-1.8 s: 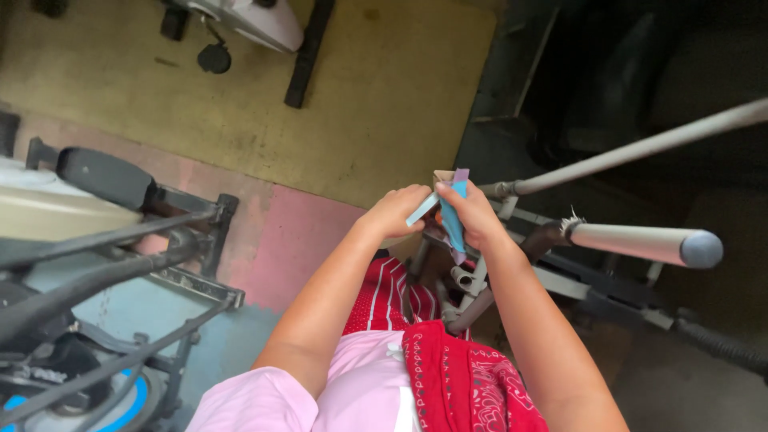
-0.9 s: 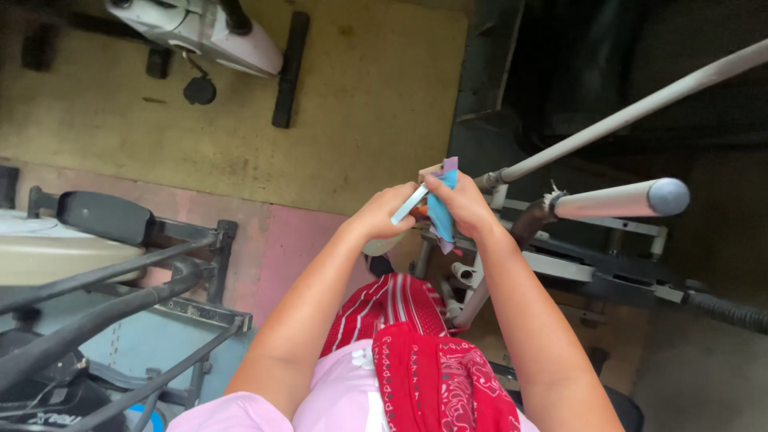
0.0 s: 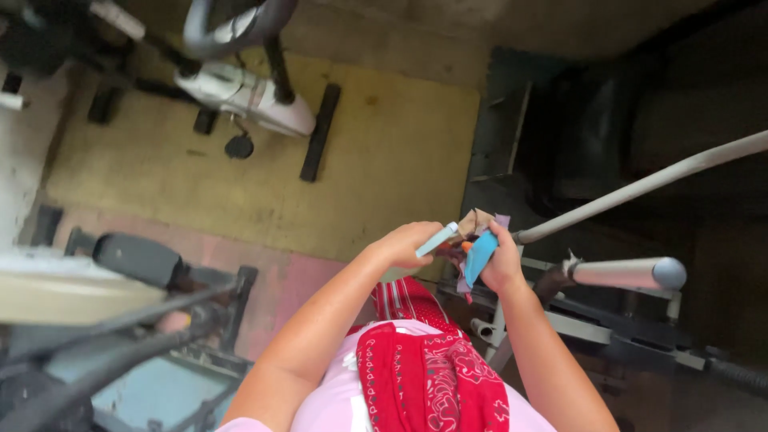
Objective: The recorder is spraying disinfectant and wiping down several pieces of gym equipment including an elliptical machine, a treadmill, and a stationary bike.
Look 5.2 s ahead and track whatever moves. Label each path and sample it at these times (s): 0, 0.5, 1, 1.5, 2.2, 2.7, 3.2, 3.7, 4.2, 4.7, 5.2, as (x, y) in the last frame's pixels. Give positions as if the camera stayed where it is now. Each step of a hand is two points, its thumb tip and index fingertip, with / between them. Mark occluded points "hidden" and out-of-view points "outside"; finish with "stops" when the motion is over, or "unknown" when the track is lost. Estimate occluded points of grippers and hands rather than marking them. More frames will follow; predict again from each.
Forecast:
green spray bottle with pale blue trigger head: (422, 251) (455, 173) (445, 189) (498, 247) (679, 416) outside (631, 389) (416, 359) (304, 361) (191, 327) (232, 270)
multicolored patchwork cleaning rag: (478, 250) (498, 187) (487, 227) (490, 341) (556, 398) outside (460, 349) (388, 396) (251, 373) (141, 310) (197, 235)
left hand: (430, 259)/(441, 242) (455, 182)/(473, 170) (445, 198)/(475, 195) (492, 256)/(535, 280) (669, 422)/outside outside (629, 394)/outside (408, 349)/(404, 377) (301, 348)/(279, 366) (191, 316)/(166, 321) (234, 262)/(213, 255)
right hand: (495, 221)/(473, 229) (517, 171)/(504, 169) (512, 223)/(497, 217) (505, 357)/(504, 336) (574, 426)/(563, 418) (611, 400)/(654, 431) (449, 327)/(469, 339) (379, 383)/(393, 372) (249, 360)/(258, 363) (148, 299)/(154, 306) (202, 227)/(199, 236)

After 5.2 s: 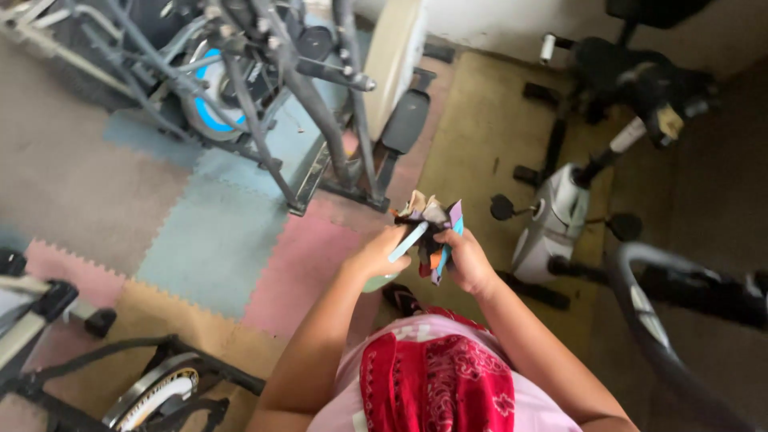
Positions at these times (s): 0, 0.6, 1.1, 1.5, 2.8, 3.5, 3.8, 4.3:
green spray bottle with pale blue trigger head: (398, 252) (480, 304) (612, 298) (600, 275) (595, 266) (603, 266) (598, 264) (604, 276)
multicolored patchwork cleaning rag: (433, 230) (654, 319) outside outside outside outside outside (737, 262)
left hand: (406, 255)/(414, 237) (506, 310)/(512, 290) (646, 297)/(626, 263) (639, 290)/(613, 253) (626, 288)/(603, 248) (630, 287)/(603, 240) (629, 284)/(600, 233) (635, 291)/(607, 255)
right hand: (440, 236)/(432, 231) (664, 341)/(651, 304) (758, 313)/outside (762, 289)/outside outside outside (730, 298)/(737, 270) (744, 244)/(725, 249)

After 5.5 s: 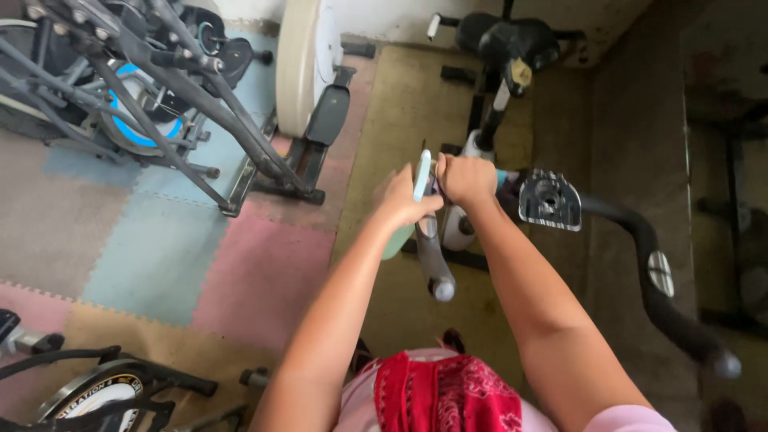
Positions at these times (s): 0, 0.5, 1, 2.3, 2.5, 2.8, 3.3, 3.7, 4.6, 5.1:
green spray bottle with pale blue trigger head: (413, 200) (413, 202) (413, 200) (410, 242) (410, 243) (409, 244) (369, 242) (370, 254) (403, 306) (490, 314)
multicolored patchwork cleaning rag: (499, 181) (447, 177) (469, 179) (440, 193) (433, 187) (428, 194) (432, 249) (418, 279) (453, 313) (539, 299)
left hand: (439, 202)/(420, 176) (439, 207)/(420, 180) (441, 201)/(420, 178) (442, 223)/(418, 207) (442, 224)/(418, 208) (442, 227)/(420, 211) (402, 246)/(387, 211) (398, 267)/(391, 230) (419, 307)/(426, 289) (507, 314)/(510, 303)
right hand: (441, 156)/(449, 165) (443, 159)/(446, 163) (483, 187)/(477, 166) (413, 171)/(405, 164) (405, 164)/(409, 143) (413, 175)/(417, 182) (455, 230)/(436, 249) (415, 263)/(409, 276) (459, 281)/(446, 270) (561, 278)/(533, 270)

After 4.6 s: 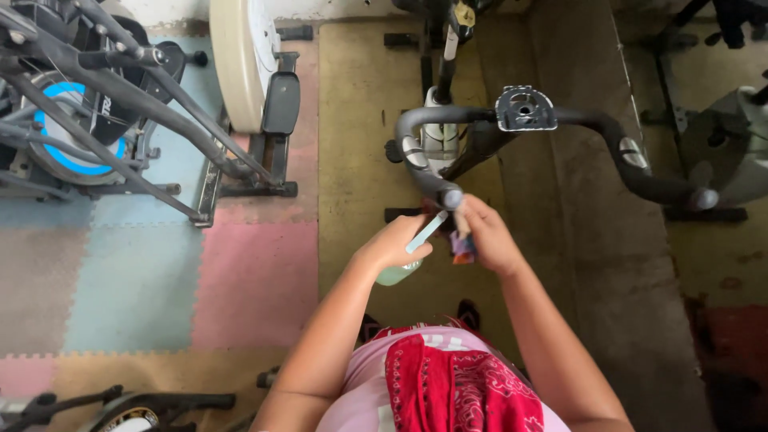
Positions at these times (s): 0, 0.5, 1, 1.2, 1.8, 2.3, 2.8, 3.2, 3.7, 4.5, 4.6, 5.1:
green spray bottle with pale blue trigger head: (412, 247) (494, 233) (569, 169) (559, 160) (556, 154) (553, 160) (541, 159) (535, 169) (536, 171) (545, 158) stops
multicolored patchwork cleaning rag: (461, 238) (535, 207) (631, 120) (582, 143) (531, 124) (561, 114) (609, 127) (597, 176) (630, 157) (574, 112) (573, 111) (558, 113)
left hand: (427, 243)/(429, 227) (509, 228)/(509, 218) (573, 154)/(586, 129) (568, 146)/(586, 106) (562, 149)/(571, 92) (562, 153)/(573, 99) (550, 151)/(565, 97) (545, 160)/(559, 104) (543, 161)/(560, 106) (546, 149)/(563, 100) stops
right hand: (460, 205)/(445, 201) (550, 181)/(523, 182) (649, 110)/(624, 95) (574, 145)/(563, 102) (521, 132)/(502, 101) (549, 125)/(565, 101) (599, 157)/(619, 146) (612, 195)/(628, 191) (612, 146)/(628, 123) (559, 116)/(563, 82) (547, 115)/(561, 80) (509, 110)/(516, 102)

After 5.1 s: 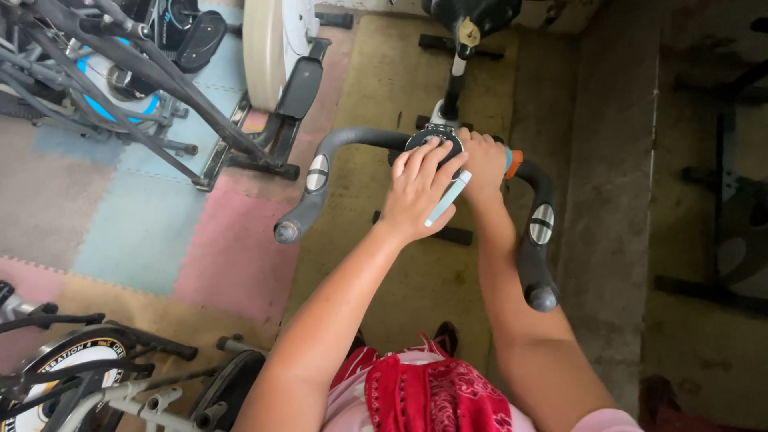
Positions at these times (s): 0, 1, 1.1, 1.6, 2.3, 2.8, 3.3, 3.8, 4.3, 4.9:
green spray bottle with pale blue trigger head: (442, 205) (380, 300) (372, 304) (357, 286) (384, 252) (381, 257) (367, 268) (374, 253) (383, 253) (384, 285)
multicolored patchwork cleaning rag: (502, 160) (428, 264) (409, 263) (410, 237) (422, 172) (430, 187) (426, 187) (422, 187) (423, 190) (426, 257)
left hand: (450, 199)/(461, 153) (399, 295)/(400, 271) (389, 300)/(393, 281) (367, 283)/(373, 263) (393, 256)/(397, 234) (389, 262)/(392, 242) (376, 271)/(382, 244) (382, 258)/(380, 234) (388, 260)/(387, 238) (394, 290)/(396, 269)
right hand: (451, 145)/(461, 139) (438, 254)/(432, 248) (414, 258)/(406, 252) (432, 219)/(410, 223) (458, 143)/(442, 140) (496, 163)/(453, 139) (466, 150)/(451, 142) (456, 154)/(441, 151) (459, 155)/(442, 150) (451, 239)/(425, 230)

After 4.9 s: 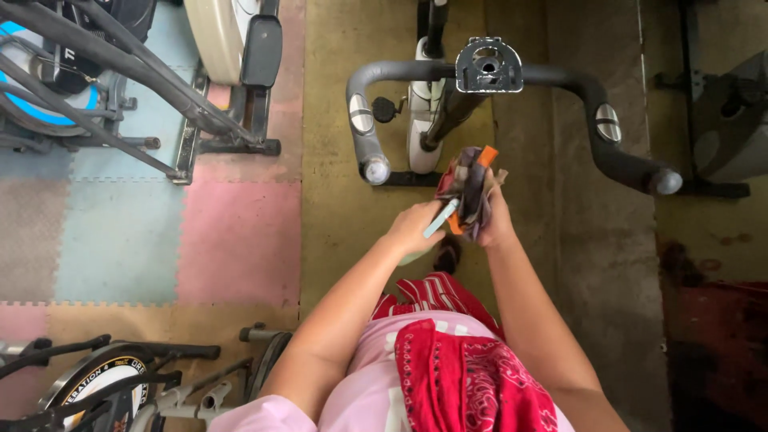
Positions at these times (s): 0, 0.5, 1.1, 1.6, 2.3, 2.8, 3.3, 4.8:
green spray bottle with pale blue trigger head: (431, 229) (465, 211) (514, 173) (530, 149) (508, 110) (541, 112) (523, 93) (477, 107)
multicolored patchwork cleaning rag: (470, 192) (484, 181) (546, 158) (565, 124) (528, 72) (528, 93) (534, 73) (422, 121)
left hand: (442, 232)/(439, 211) (471, 214)/(460, 190) (524, 177)/(511, 171) (548, 155)/(535, 138) (526, 132)/(512, 120) (547, 110)/(510, 92) (537, 102)/(528, 105) (476, 101)/(459, 108)
right hand: (494, 168)/(465, 164) (504, 158)/(482, 166) (551, 131)/(533, 141) (569, 104)/(550, 108) (536, 58)/(525, 71) (520, 68)/(523, 88) (533, 60)/(512, 82) (437, 122)/(422, 121)

